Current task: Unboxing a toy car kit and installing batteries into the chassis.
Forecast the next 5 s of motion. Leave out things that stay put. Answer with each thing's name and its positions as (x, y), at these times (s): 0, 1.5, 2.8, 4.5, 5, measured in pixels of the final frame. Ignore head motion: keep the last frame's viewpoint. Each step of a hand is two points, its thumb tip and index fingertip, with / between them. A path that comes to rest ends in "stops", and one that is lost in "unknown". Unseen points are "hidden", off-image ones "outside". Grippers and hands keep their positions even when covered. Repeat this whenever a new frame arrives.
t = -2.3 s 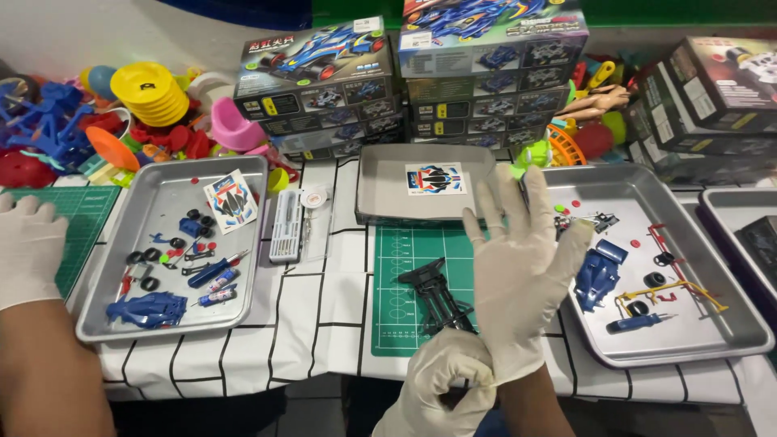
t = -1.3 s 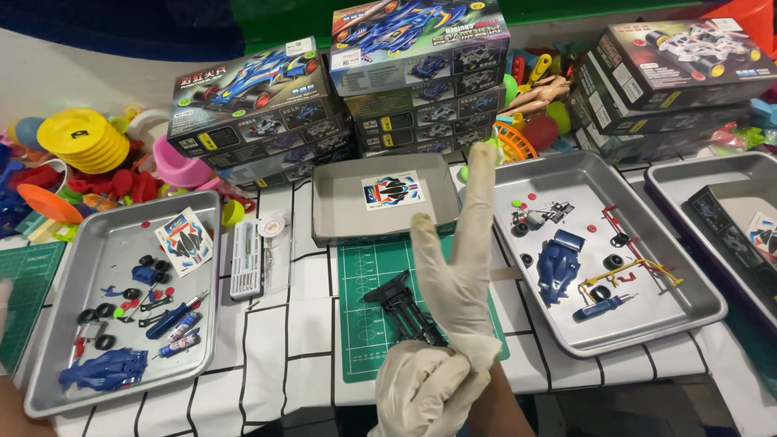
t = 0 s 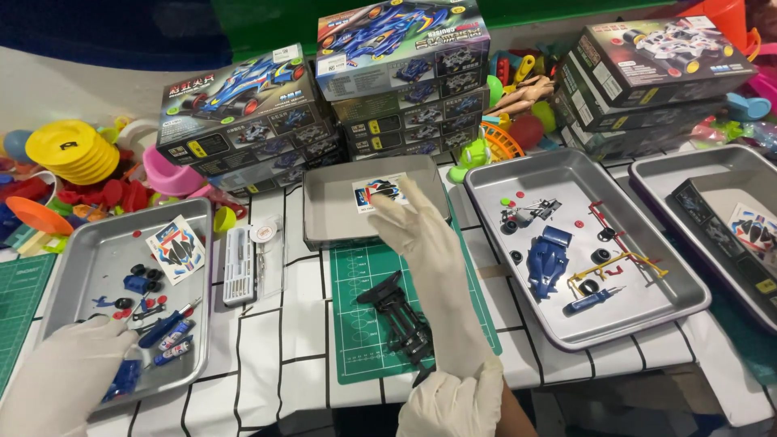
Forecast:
left hand: (102, 376)/(121, 356) (407, 315)/(418, 308) (43, 326)/(53, 330) (212, 394)/(199, 333) (398, 336)/(373, 300)
right hand: (410, 217)/(412, 180) (448, 324)/(466, 233) (420, 324)/(390, 290) (243, 419)/(190, 396) (421, 326)/(413, 304)

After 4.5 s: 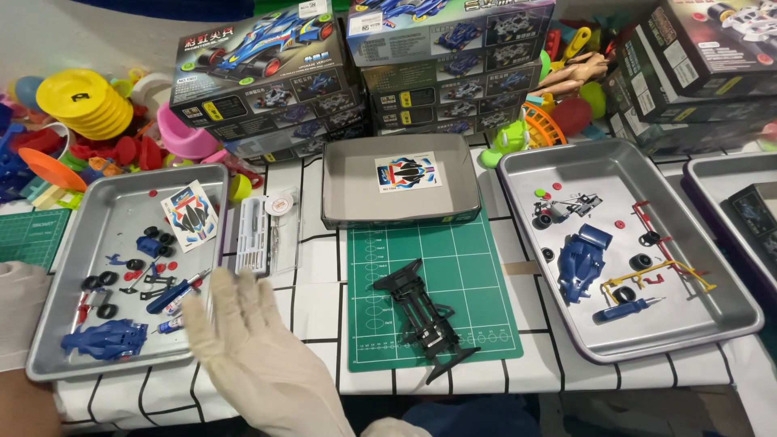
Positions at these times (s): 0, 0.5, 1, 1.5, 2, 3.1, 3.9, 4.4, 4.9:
black toy car chassis: (424, 320) (424, 320) (411, 317) (413, 317) (417, 317) (421, 316) (424, 307) stops
left hand: (217, 396)/(207, 322) (416, 335)/(393, 293) (421, 340)/(401, 296) (426, 338)/(401, 293) (423, 337)/(401, 294) (430, 385)/(405, 335) (414, 377)/(408, 340) (419, 378)/(398, 317) (411, 365)/(391, 312)
right hand: (250, 409)/(196, 383) (442, 326)/(434, 302) (430, 313)/(412, 289) (429, 315)/(414, 287) (431, 312)/(416, 286) (458, 376)/(454, 334) (450, 368)/(448, 337) (469, 367)/(464, 331) (651, 287)/(643, 258)

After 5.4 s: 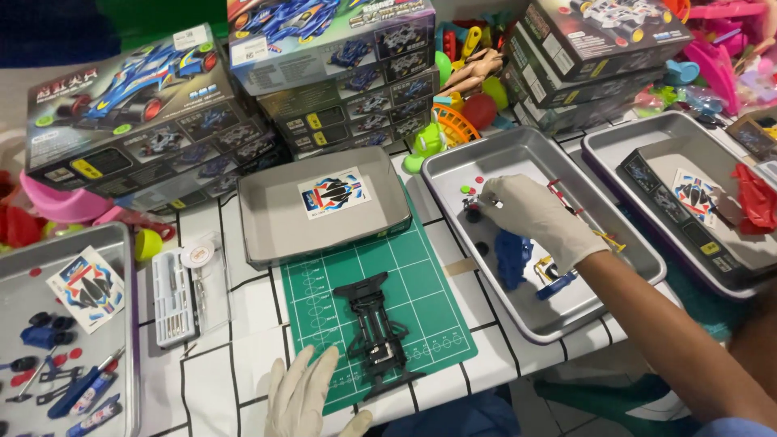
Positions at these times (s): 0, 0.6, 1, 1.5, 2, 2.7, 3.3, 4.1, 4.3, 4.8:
small silver and blue motor: (494, 200) (493, 233) (425, 360) (404, 378) (395, 349) (374, 355) (372, 355) (376, 359) stops
left hand: (370, 408)/(336, 350) (360, 401)/(330, 346) (420, 393)/(390, 366) (401, 381)/(390, 359) (380, 377)/(361, 337) (395, 396)/(359, 347) (394, 395)/(363, 350) stops
right hand: (484, 204)/(488, 200) (498, 246)/(484, 220) (445, 355)/(431, 356) (427, 372)/(413, 355) (409, 357)/(399, 338) (377, 361)/(376, 356) (379, 363)/(375, 355) (386, 358)/(379, 352) stops

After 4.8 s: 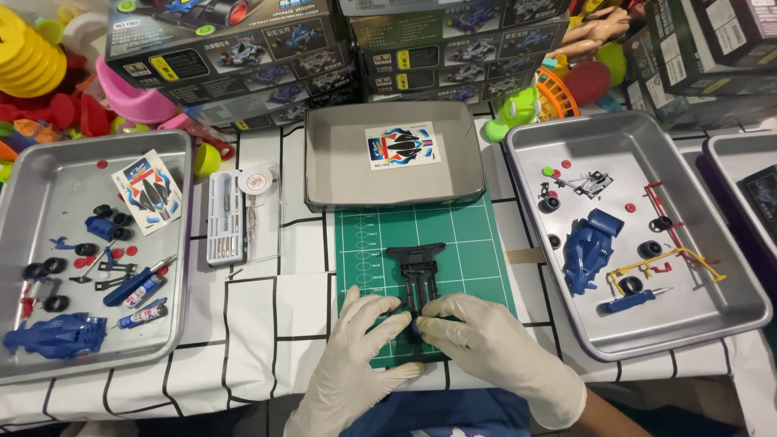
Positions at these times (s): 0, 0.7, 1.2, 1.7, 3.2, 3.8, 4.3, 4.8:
blue and white AA battery: (144, 291) (144, 291) (144, 291) (144, 291) (144, 291) (136, 282) (134, 283) (361, 349)
left hand: (425, 365)/(411, 317) (432, 364)/(423, 317) (433, 363)/(424, 320) (423, 370)/(406, 320) (294, 356)/(279, 306) (137, 290)/(135, 276) (131, 291)/(123, 282) (372, 358)/(367, 335)
right hand: (428, 327)/(420, 321) (441, 353)/(434, 317) (443, 346)/(433, 318) (440, 356)/(431, 319) (458, 354)/(447, 311) (470, 348)/(458, 309) (476, 345)/(462, 306) (476, 329)/(475, 314)

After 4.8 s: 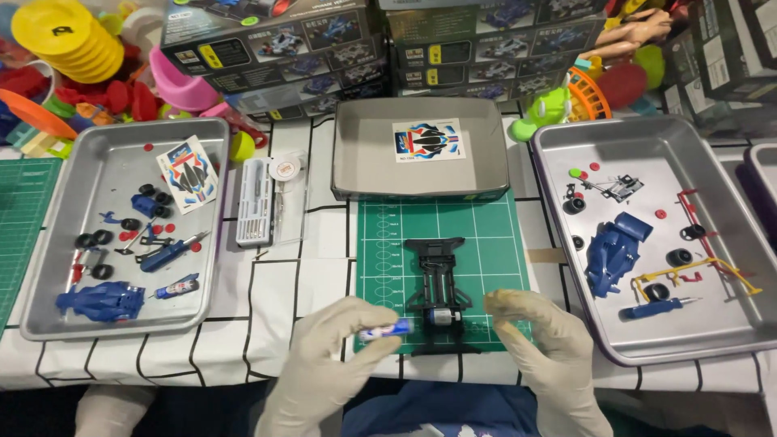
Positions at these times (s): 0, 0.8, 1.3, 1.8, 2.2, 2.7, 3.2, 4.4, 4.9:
blue and white AA battery: (386, 330) hidden hidden (488, 319) (464, 263) (445, 273) (451, 283) stops

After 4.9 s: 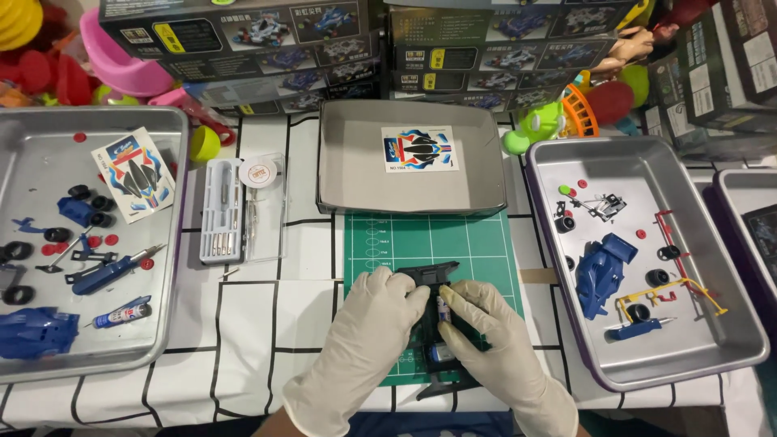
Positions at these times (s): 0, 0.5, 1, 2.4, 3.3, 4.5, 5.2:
left hand: (396, 302)/(409, 304) (391, 305)/(403, 312) (400, 301)/(409, 308) (417, 294)/(420, 295) (397, 299)/(407, 303) (423, 296)/(414, 299) (415, 297)/(423, 295)
right hand: (443, 323)/(441, 288) (442, 325)/(441, 294) (439, 331)/(439, 294) (454, 316)/(448, 289) (442, 305)/(451, 281) (456, 296)/(452, 283) (458, 299)/(452, 288)

